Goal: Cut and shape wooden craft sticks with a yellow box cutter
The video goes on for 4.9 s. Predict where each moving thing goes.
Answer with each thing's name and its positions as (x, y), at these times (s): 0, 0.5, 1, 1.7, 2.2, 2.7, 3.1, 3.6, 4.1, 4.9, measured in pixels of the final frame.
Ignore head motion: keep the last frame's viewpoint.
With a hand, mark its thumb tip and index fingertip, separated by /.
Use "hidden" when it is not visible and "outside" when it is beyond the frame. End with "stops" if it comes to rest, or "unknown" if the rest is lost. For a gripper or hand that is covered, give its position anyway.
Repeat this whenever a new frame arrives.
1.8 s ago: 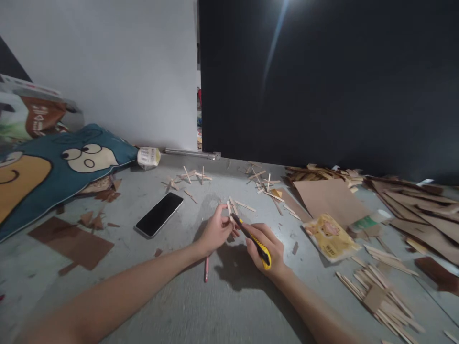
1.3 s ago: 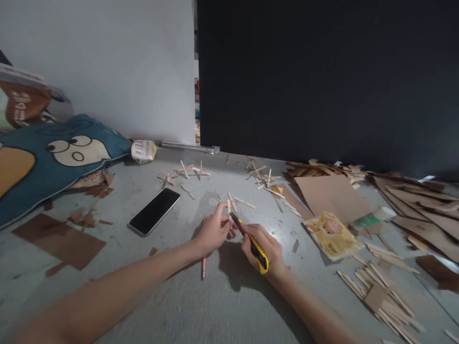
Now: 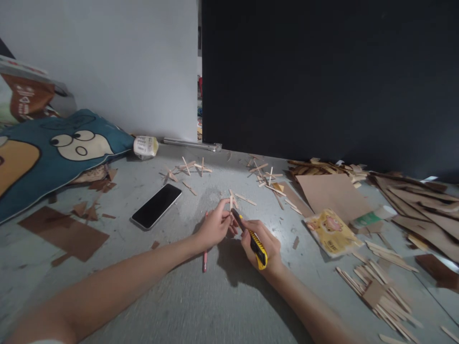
yellow box cutter: (253, 241) (256, 242) (249, 235) (276, 224) (260, 237) (307, 227) (362, 214) (336, 215) (303, 209) (269, 214)
wooden craft stick: (232, 204) (235, 206) (232, 202) (237, 203) (236, 206) (237, 211) (248, 232) (246, 232) stops
pink pencil: (205, 256) (205, 256) (208, 256) (213, 261) stops
left hand: (238, 216)/(236, 206) (236, 216)/(239, 203) (237, 214)/(234, 199) (241, 213)/(242, 204) (245, 217)/(236, 197) (243, 222)/(240, 202) (241, 236)/(241, 232) (243, 239)/(249, 226) (249, 250)/(249, 232) (247, 249)/(245, 216)
right hand: (247, 233)/(240, 226) (249, 232)/(241, 225) (242, 229)/(235, 219) (264, 213)/(258, 214) (251, 226)/(245, 222) unknown

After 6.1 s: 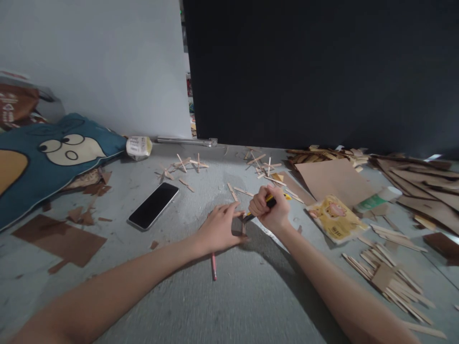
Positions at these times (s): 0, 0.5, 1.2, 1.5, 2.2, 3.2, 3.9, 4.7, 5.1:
left hand: (249, 242)/(242, 203) (249, 243)/(243, 204) (249, 242)/(245, 209) (223, 223)/(235, 196) (250, 239)/(248, 207) (251, 243)/(249, 210) (253, 182)/(263, 186) (271, 196)/(272, 205) (258, 189)/(265, 197)
right hand: (266, 185)/(267, 208) (265, 190)/(267, 211) (253, 195)/(259, 217) (258, 195)/(263, 217) (260, 194)/(264, 214) (254, 197)/(264, 217) (248, 198)/(262, 215) (242, 200)/(238, 196) (247, 202)/(254, 217)

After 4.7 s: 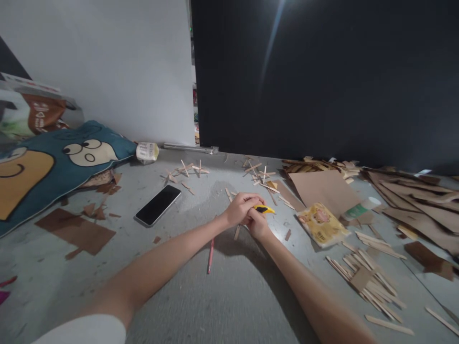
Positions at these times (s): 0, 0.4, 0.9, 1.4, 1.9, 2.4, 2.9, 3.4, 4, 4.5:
yellow box cutter: (258, 211) (258, 211) (262, 211) (263, 211) (266, 208) (263, 209) (262, 212) (266, 207) (264, 209) (281, 202)
wooden craft stick: (237, 231) (237, 231) (237, 231) (238, 228) (240, 224) (240, 226) (241, 226) (241, 226) (241, 226) (242, 218)
left hand: (263, 201)/(264, 209) (252, 194)/(259, 201) (217, 199)/(220, 197) (215, 201)/(219, 197) (215, 202)/(218, 197) (215, 202)/(218, 197) (215, 203)/(218, 197) (215, 203)/(218, 197) (215, 203)/(218, 197) (238, 207)/(244, 219)
right hand: (239, 204)/(236, 200) (242, 206)/(249, 220) (248, 204)/(260, 219) (247, 203)/(260, 217) (246, 204)/(259, 218) (246, 203)/(260, 216) (245, 205)/(259, 217) (249, 201)/(262, 214) (248, 203)/(261, 217) (271, 191)/(277, 210)

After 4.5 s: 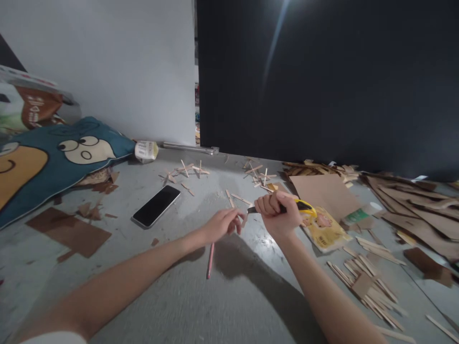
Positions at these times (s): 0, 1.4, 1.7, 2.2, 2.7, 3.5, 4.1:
yellow box cutter: (284, 206) (278, 205) (278, 233) (272, 229) stops
wooden craft stick: (243, 221) (234, 205) (235, 204) (236, 204) (239, 206) stops
left hand: (239, 210)/(244, 222) (238, 210)/(238, 212) (235, 212)/(236, 217) (237, 212)/(236, 218) stops
right hand: (275, 195)/(280, 214) (299, 190)/(267, 198) (296, 224)/(261, 217) (266, 231)/(257, 217) (262, 228)/(256, 219) (262, 228)/(256, 219) (259, 221)/(251, 217)

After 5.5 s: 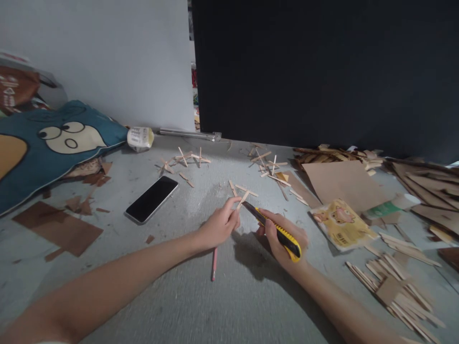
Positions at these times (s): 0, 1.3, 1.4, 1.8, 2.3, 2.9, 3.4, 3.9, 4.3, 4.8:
yellow box cutter: (276, 230) (280, 218) (279, 227) (275, 230) (279, 219) (279, 220) (281, 225) (280, 216) (291, 209) (289, 209)
wooden craft stick: (243, 200) (243, 200) (244, 200) (243, 201) (243, 199) (242, 199) (243, 198) (236, 204) (248, 234) (248, 233)
pink pencil: (215, 255) (215, 255) (215, 255) (215, 255) (215, 255) (215, 255) (215, 255) (215, 255) (225, 245) (233, 270)
left hand: (240, 211)/(245, 204) (239, 207)/(245, 202) (239, 209)/(245, 204) (237, 214)/(245, 206) (239, 207)/(244, 202) (241, 205)/(245, 203) (240, 204)/(238, 207) (238, 202)/(238, 209) (242, 222)/(244, 227) (238, 219)/(250, 217)
right hand: (268, 220)/(258, 212) (272, 208)/(260, 208) (267, 213)/(258, 210) (265, 216)/(255, 213) (272, 208)/(261, 208) (274, 210)/(262, 208) (272, 213)/(262, 207) (277, 207)/(264, 205) (290, 199)/(275, 199) (287, 199)/(271, 199)

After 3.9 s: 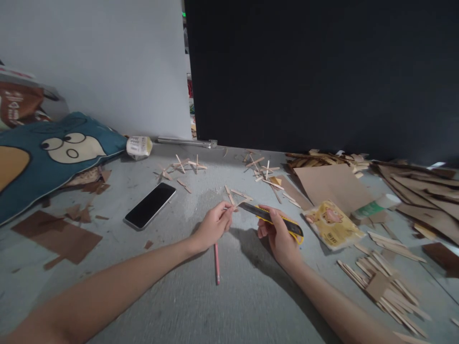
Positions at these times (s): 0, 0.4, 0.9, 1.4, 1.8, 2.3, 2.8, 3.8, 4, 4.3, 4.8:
yellow box cutter: (274, 219) (285, 212) (283, 212) (292, 212) (272, 209) (267, 212) (268, 213) (264, 212) stops
wooden craft stick: (232, 208) (245, 237) (245, 236) (244, 230) (243, 231) (244, 231) (244, 230) (242, 230) (243, 229) (243, 241) (243, 241)
pink pencil: (217, 254) (222, 248) (229, 270) stops
left hand: (235, 207)/(235, 214) (239, 226)/(241, 232) (235, 223)/(247, 221) (248, 244)/(246, 241) (249, 246)/(244, 216) (247, 244)/(244, 216) (247, 244)/(243, 216) (247, 241)/(242, 217) (244, 240)/(243, 214) (240, 214)/(250, 199) (276, 201)/(268, 220)
right hand: (271, 210)/(259, 209) (283, 202)/(269, 203) (280, 202)/(265, 203) (293, 194)/(279, 203) (272, 186)/(276, 211) (260, 195)/(269, 215) (260, 197)/(269, 217) (248, 211)/(253, 219) (249, 213)/(249, 217) (249, 213)/(254, 221) (236, 201)/(240, 211)

